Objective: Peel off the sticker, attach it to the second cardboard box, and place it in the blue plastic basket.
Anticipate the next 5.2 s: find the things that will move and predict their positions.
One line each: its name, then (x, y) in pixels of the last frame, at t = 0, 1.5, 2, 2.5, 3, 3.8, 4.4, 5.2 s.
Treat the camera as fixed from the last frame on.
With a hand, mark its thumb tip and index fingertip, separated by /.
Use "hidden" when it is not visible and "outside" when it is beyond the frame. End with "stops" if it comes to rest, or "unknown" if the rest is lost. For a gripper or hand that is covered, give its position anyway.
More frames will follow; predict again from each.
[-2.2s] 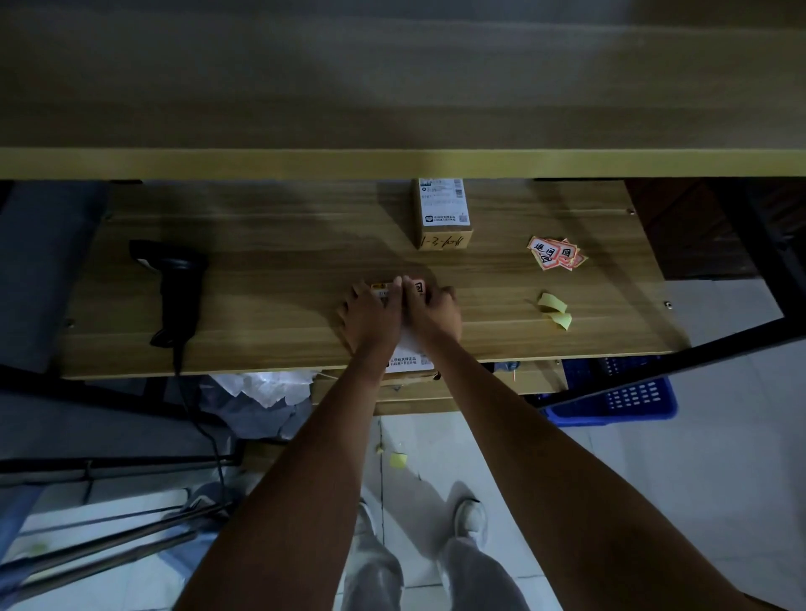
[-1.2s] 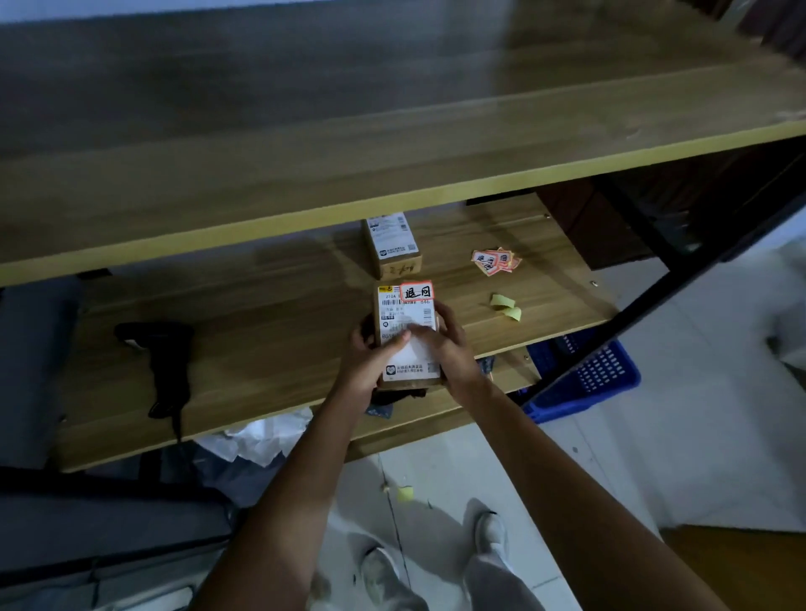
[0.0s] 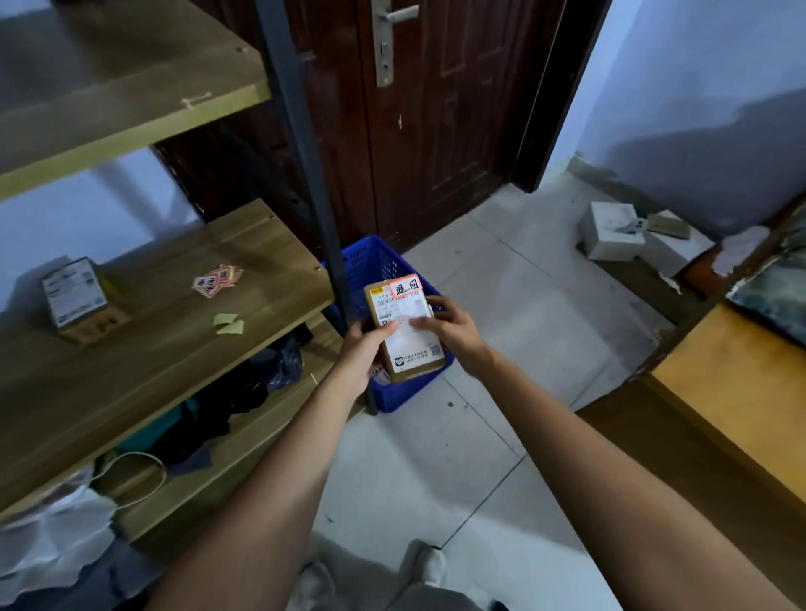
small cardboard box with white shipping label: (405, 328) (409, 280) (405, 329) (402, 348) (403, 364) stops
left hand: (401, 326)/(388, 317) (395, 297)/(395, 297) (393, 339)/(398, 338) (390, 347)/(395, 349) (395, 363)/(397, 363) (386, 352)/(386, 355) (377, 278)/(370, 274) (418, 214)/(417, 226)
right hand: (411, 320)/(421, 302) (407, 291)/(409, 284) (404, 333)/(405, 326) (402, 350)/(400, 348) (401, 364)/(404, 366) (406, 350)/(407, 345) (403, 268)/(400, 264) (451, 189)/(452, 194)

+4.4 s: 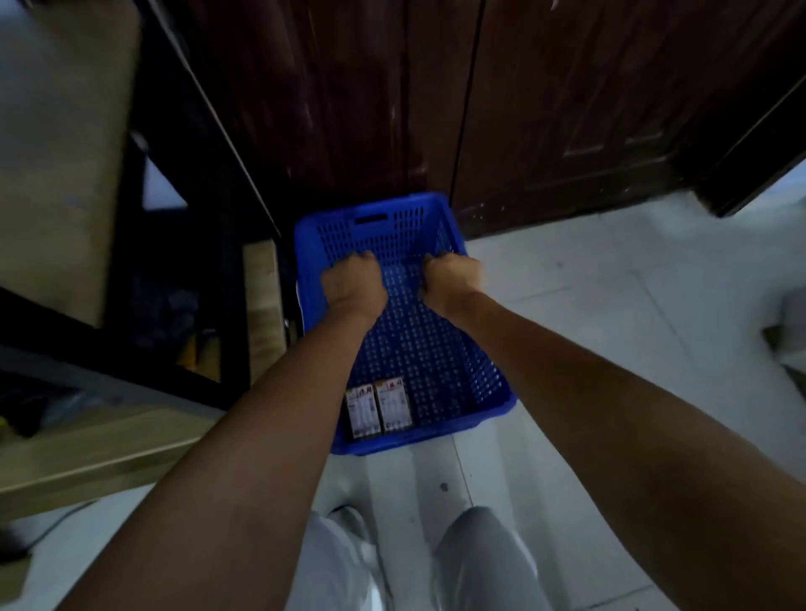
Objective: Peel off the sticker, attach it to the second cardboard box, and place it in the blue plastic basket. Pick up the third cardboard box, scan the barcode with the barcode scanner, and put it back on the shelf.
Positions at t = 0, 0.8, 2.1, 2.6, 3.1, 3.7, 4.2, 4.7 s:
left hand: (370, 281)/(363, 267) (263, 76)/(249, 182) unknown
right hand: (428, 280)/(430, 268) (641, 6)/(620, 75) unknown

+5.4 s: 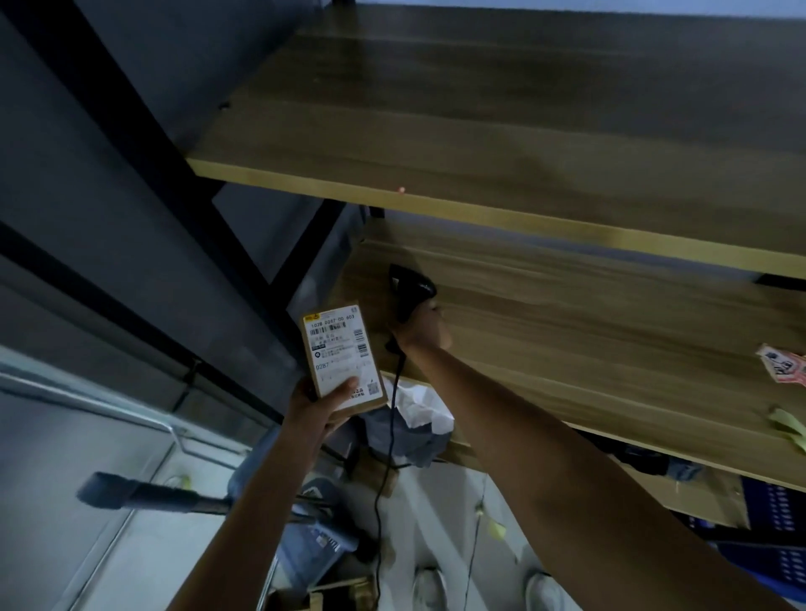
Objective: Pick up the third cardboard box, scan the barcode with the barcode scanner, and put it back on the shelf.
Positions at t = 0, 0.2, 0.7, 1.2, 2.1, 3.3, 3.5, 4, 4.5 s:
small cardboard box with white shipping label: (343, 359) (338, 363) (420, 347) (537, 354) (533, 359) (374, 357) (369, 365) (406, 348) (566, 354)
black handheld barcode scanner: (408, 304) (407, 306) (523, 349) (578, 413) (567, 406) (432, 301) (426, 299) (429, 311) (429, 311)
left hand: (357, 386)/(352, 375) (351, 389)/(344, 378) (441, 366)/(429, 357) (532, 396)/(523, 380) (525, 398)/(528, 391) (389, 388)/(377, 370) (386, 394)/(372, 375) (419, 377)/(408, 364) (576, 365)/(550, 361)
right hand: (395, 324)/(430, 304) (396, 328)/(419, 311) (502, 364)/(511, 356) (546, 426)/(561, 429) (540, 414)/(549, 424) (427, 313)/(434, 304) (425, 311)/(430, 302) (446, 302)/(453, 305) (574, 366)/(577, 348)

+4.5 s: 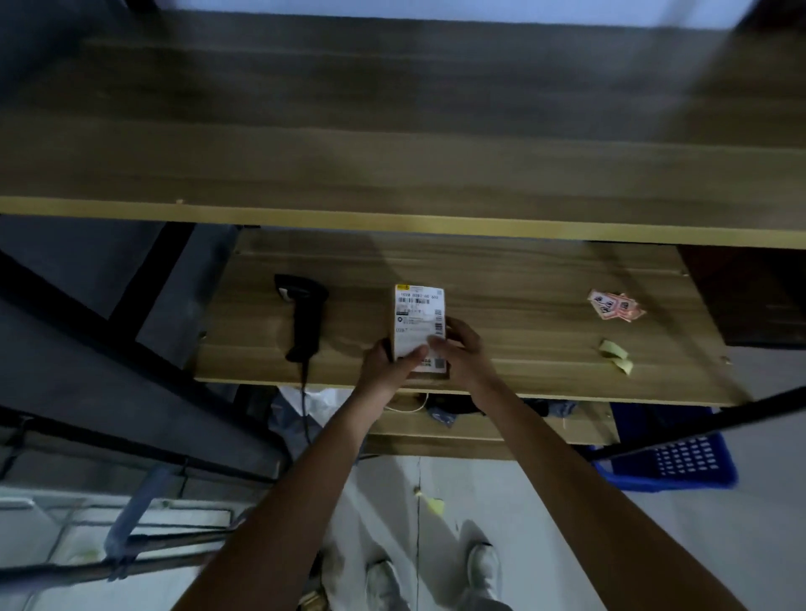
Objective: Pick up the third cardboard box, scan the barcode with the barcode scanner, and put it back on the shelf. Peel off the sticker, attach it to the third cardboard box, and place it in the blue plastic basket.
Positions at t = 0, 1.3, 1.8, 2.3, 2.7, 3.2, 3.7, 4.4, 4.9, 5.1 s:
small cardboard box with white shipping label: (419, 330) (485, 324) stops
red-bordered sticker with black characters: hidden hidden hidden (605, 294) (641, 306) (568, 336) (567, 339) (575, 343) stops
left hand: (432, 339)/(419, 340) (493, 328)/(450, 327) (481, 343)/(455, 336) (482, 339)/(455, 336) (520, 311)/(503, 313) (568, 342)/(571, 342) (546, 340)/(556, 342) (555, 345)/(567, 346) (568, 340)/(578, 344) (573, 340)/(579, 344)
right hand: (434, 340)/(438, 323) (568, 305)/(565, 309) (607, 308)/(614, 306) (620, 295)/(623, 309) (637, 300)/(629, 298) (588, 346)/(587, 335) (586, 343)/(581, 336) (583, 337)/(591, 326) (573, 340)/(572, 345) (578, 340)/(584, 343)

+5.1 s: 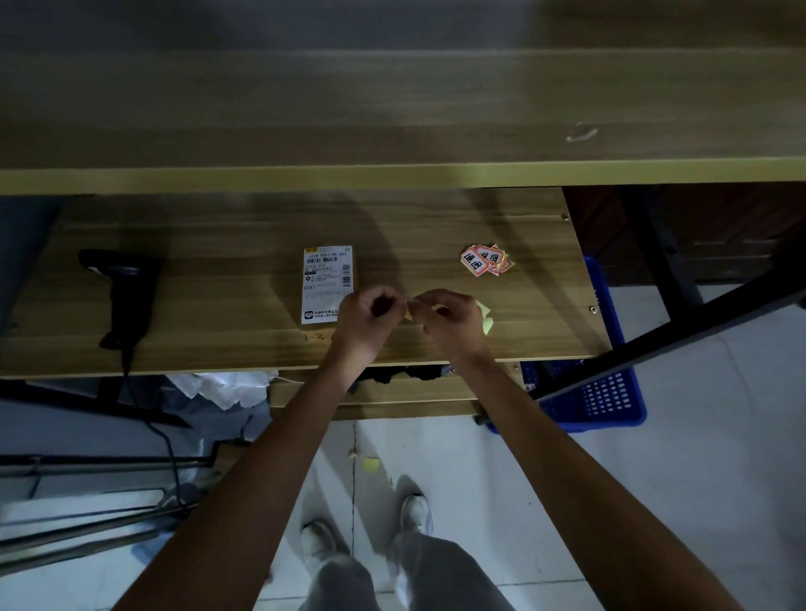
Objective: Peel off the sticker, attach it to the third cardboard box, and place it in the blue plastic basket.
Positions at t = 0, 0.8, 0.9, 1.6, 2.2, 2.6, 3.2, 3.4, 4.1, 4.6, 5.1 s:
red-bordered sticker with black characters: (408, 310) (442, 296) (448, 295) (519, 311) (499, 306) (436, 302) (343, 277) (334, 278) (345, 246) stops
yellow sticker backing paper: hidden (415, 299) (417, 298) (440, 306) (451, 310) stops
left hand: (403, 303)/(407, 307) (400, 301)/(403, 301) (402, 302)/(405, 302) (429, 311)/(433, 311) (438, 313)/(438, 320) (429, 309)/(424, 304) (323, 275)/(325, 278) (316, 277)/(317, 281) (326, 246)/(320, 251) stops
right hand: (410, 302)/(409, 306) (457, 295)/(453, 301) (466, 294)/(462, 298) (539, 316)/(534, 315) (520, 308)/(515, 308) (437, 301)/(430, 311) (359, 275)/(363, 282) (350, 280)/(348, 283) (355, 242)/(362, 252) stops

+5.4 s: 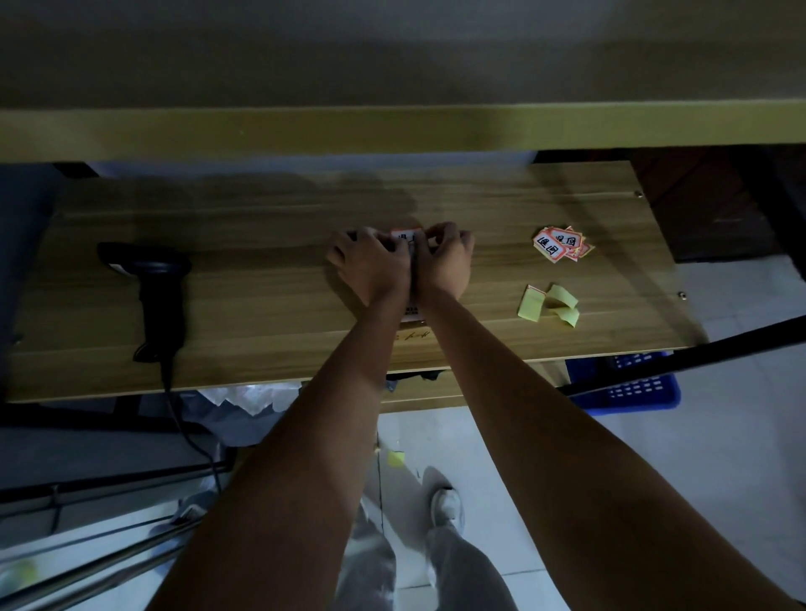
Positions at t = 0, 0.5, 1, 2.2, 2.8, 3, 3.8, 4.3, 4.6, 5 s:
small cardboard box with white shipping label: (404, 285) (397, 303) (385, 319) stops
red-bordered sticker with black characters: (407, 237) (407, 255) hidden (389, 274) stops
left hand: (396, 236)/(372, 238) (386, 246)/(344, 249) (374, 262)/(339, 270) (362, 264)/(344, 271) (370, 265)/(342, 268) (378, 267)/(343, 268) (368, 267)/(342, 270) (361, 262)/(342, 270) (375, 264)/(341, 269) (359, 265)/(342, 272)
right hand: (420, 233)/(434, 234) (412, 251)/(409, 260) (392, 261)/(398, 272) (409, 261)/(401, 278) (405, 260)/(399, 276) (399, 263)/(399, 273) (407, 265)/(400, 276) (399, 256)/(397, 277) (394, 260)/(395, 277) (403, 259)/(396, 280)

